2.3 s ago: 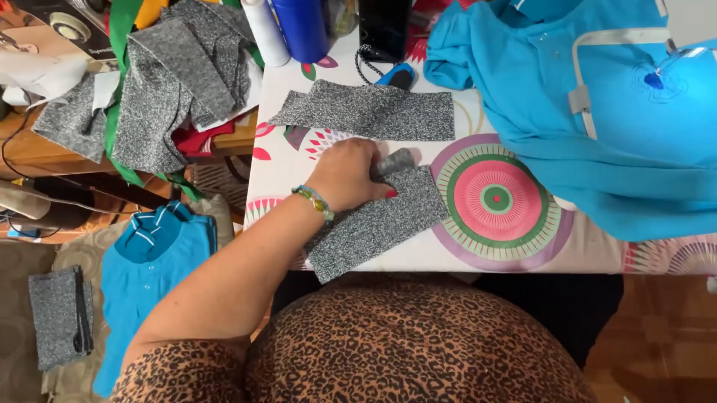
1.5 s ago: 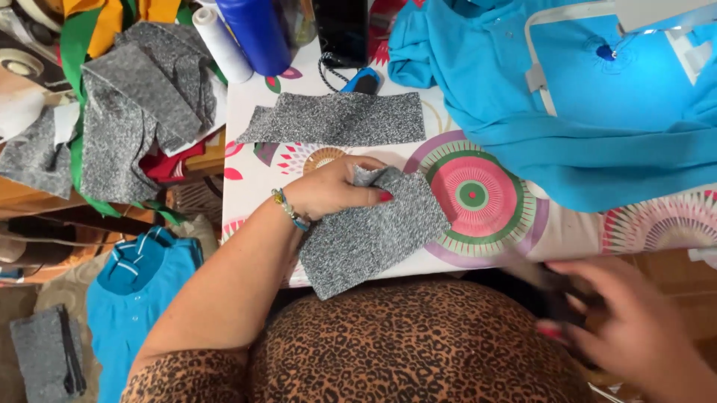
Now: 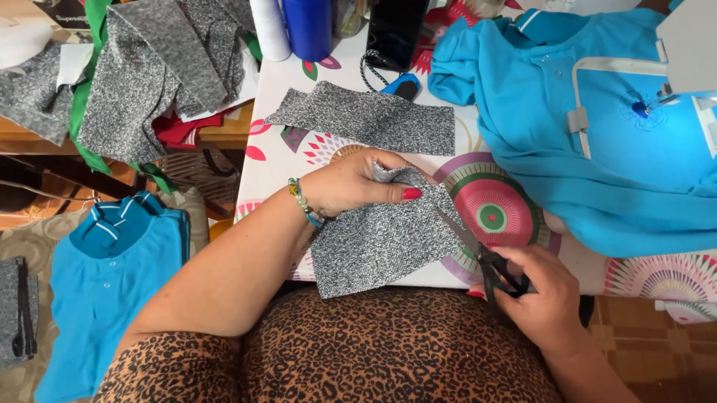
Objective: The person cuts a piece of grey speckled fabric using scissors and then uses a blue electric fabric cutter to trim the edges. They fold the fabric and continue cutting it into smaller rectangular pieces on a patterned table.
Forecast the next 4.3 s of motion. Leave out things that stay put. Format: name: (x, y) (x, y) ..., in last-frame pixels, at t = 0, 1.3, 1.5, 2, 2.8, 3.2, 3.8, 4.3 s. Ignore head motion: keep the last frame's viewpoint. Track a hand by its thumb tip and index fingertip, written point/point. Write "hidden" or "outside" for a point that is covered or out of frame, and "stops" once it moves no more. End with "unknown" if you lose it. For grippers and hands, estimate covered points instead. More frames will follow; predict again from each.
black-handled scissors: (484, 255) (476, 248) (477, 246) (477, 242) (466, 230) (461, 227) (468, 234) (497, 233)
wide grey speckled fabric piece: (383, 237) (381, 238) (384, 238) (386, 239) (386, 242) (385, 242) (387, 243) (365, 243)
left hand: (410, 196)/(424, 181) (411, 197)/(430, 180) (413, 198)/(430, 185) (414, 202)/(430, 191) (422, 205)/(432, 195) (424, 205)/(436, 195) (429, 206)/(438, 196) (405, 222)/(417, 196)
right hand: (487, 276)/(494, 249) (473, 280)/(486, 241) (479, 278)/(490, 243) (477, 271)/(486, 237) (450, 266)/(473, 225) (444, 261)/(469, 223) (455, 267)/(474, 233) (470, 254)/(493, 220)

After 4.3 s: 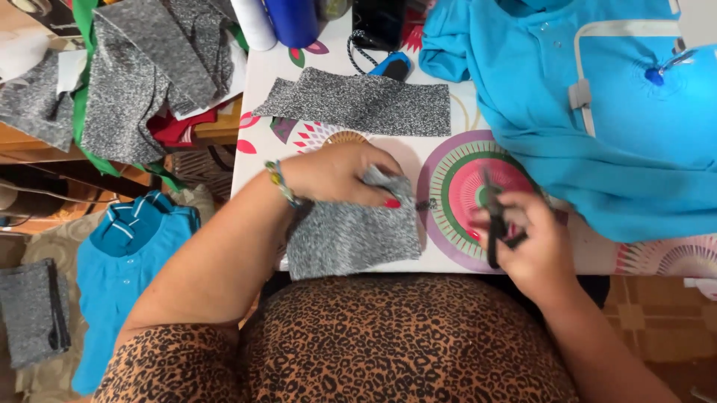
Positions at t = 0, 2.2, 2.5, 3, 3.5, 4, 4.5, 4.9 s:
wide grey speckled fabric piece: (356, 231) (364, 194) stops
long grey speckled fabric strip: (358, 103) (358, 103) (358, 103) (348, 101) (361, 101) (353, 76) (374, 258) (375, 250)
left hand: (391, 206)/(405, 178) (325, 230)/(334, 214) (299, 250)/(307, 236) (278, 169)/(285, 144) (291, 84)/(285, 79) (231, 74)/(216, 44) (255, 264)/(271, 252) (276, 258)/(274, 238)

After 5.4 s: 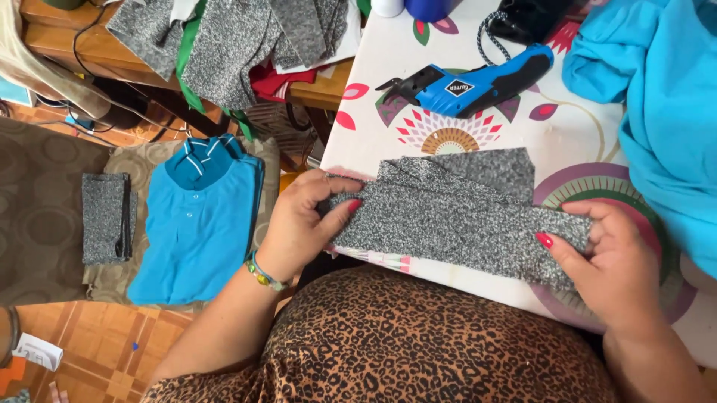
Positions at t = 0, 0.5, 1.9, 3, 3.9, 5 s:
blue electric fabric cutter: (473, 87) (473, 87) (473, 87) (473, 87) (464, 86) (599, 252)
long grey speckled fabric strip: (451, 228) (456, 222) (464, 221) (444, 223) (422, 197) (414, 205)
left hand: (357, 205)/(358, 187) (357, 196)/(364, 179) (361, 199)/(365, 180) (417, 303)/(431, 226) (448, 307)/(486, 243) (450, 283)/(482, 259)
right hand: (546, 239)/(565, 211) (558, 224)/(571, 190) (548, 229)/(570, 199) (473, 307)/(471, 234) (504, 102)/(465, 58) (634, 308)/(647, 286)

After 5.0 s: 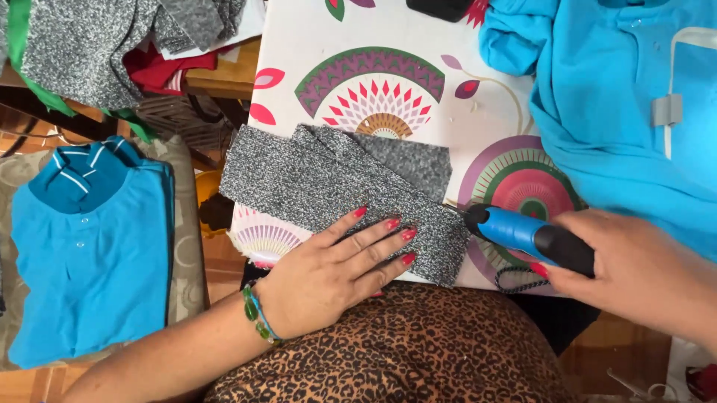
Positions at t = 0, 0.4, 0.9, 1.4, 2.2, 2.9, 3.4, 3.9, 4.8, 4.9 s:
blue electric fabric cutter: (518, 232) (505, 226) (501, 228) (501, 229) (490, 227) (479, 226) (473, 225) (466, 224) (458, 222) (456, 222)
left hand: (385, 285)/(413, 256) (377, 285)/(408, 258) (377, 286)/(405, 260) (372, 285)/(403, 260) (363, 283)/(399, 262) (374, 305)/(396, 245) (390, 315)/(396, 236) (391, 317)/(404, 240) stops
right hand: (549, 276)/(557, 253) (534, 271)/(533, 234) (529, 271)/(531, 238) (520, 270)/(530, 230) (505, 266)/(523, 227) (495, 264)/(515, 231) (493, 264)/(512, 223) (492, 262)/(517, 223) (486, 260)/(511, 217) (484, 260)/(511, 217)

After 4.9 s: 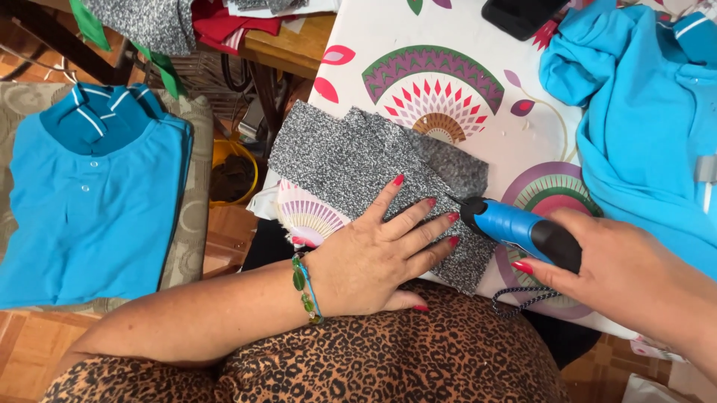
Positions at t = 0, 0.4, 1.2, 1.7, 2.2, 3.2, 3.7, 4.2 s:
blue electric fabric cutter: (513, 226) (509, 223) (500, 216) (496, 212) (488, 207) (466, 191) (460, 187) (449, 178)
left hand: (426, 311)/(454, 241) (427, 312)/(454, 244) (408, 311)/(421, 219) (405, 308)/(421, 221) (402, 307)/(421, 221) (398, 308)/(421, 223) (384, 273)/(373, 187) (377, 275)/(372, 191)
right hand: (522, 268)/(550, 232) (517, 264)/(544, 229) (509, 257)/(531, 222) (504, 254)/(527, 225) (497, 249)/(517, 218) (474, 234)/(502, 209) (470, 231)/(493, 198) (457, 221)/(481, 190)

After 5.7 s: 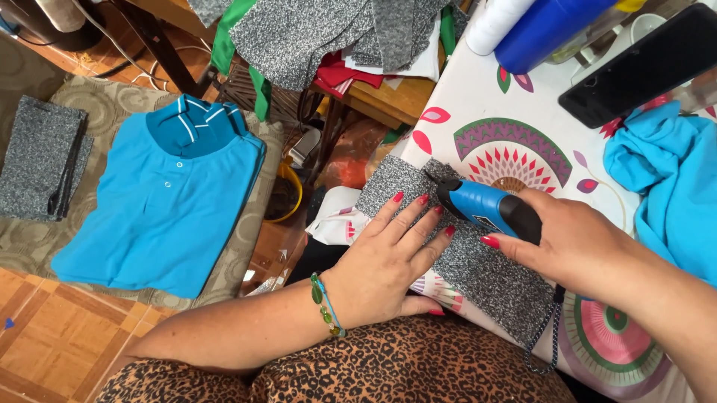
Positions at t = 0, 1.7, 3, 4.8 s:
blue electric fabric cutter: (484, 204) (583, 106) hidden (589, 166)
wide grey speckled fabric piece: (439, 171) hidden hidden (487, 253)
left hand: (441, 314)/(451, 234) (460, 317)/(454, 241) (302, 215)/(299, 216) (440, 227)/(429, 200)
right hand: (487, 242)/(509, 202) (567, 147)/(612, 114) (490, 303)/(486, 244) (552, 281)/(549, 251)

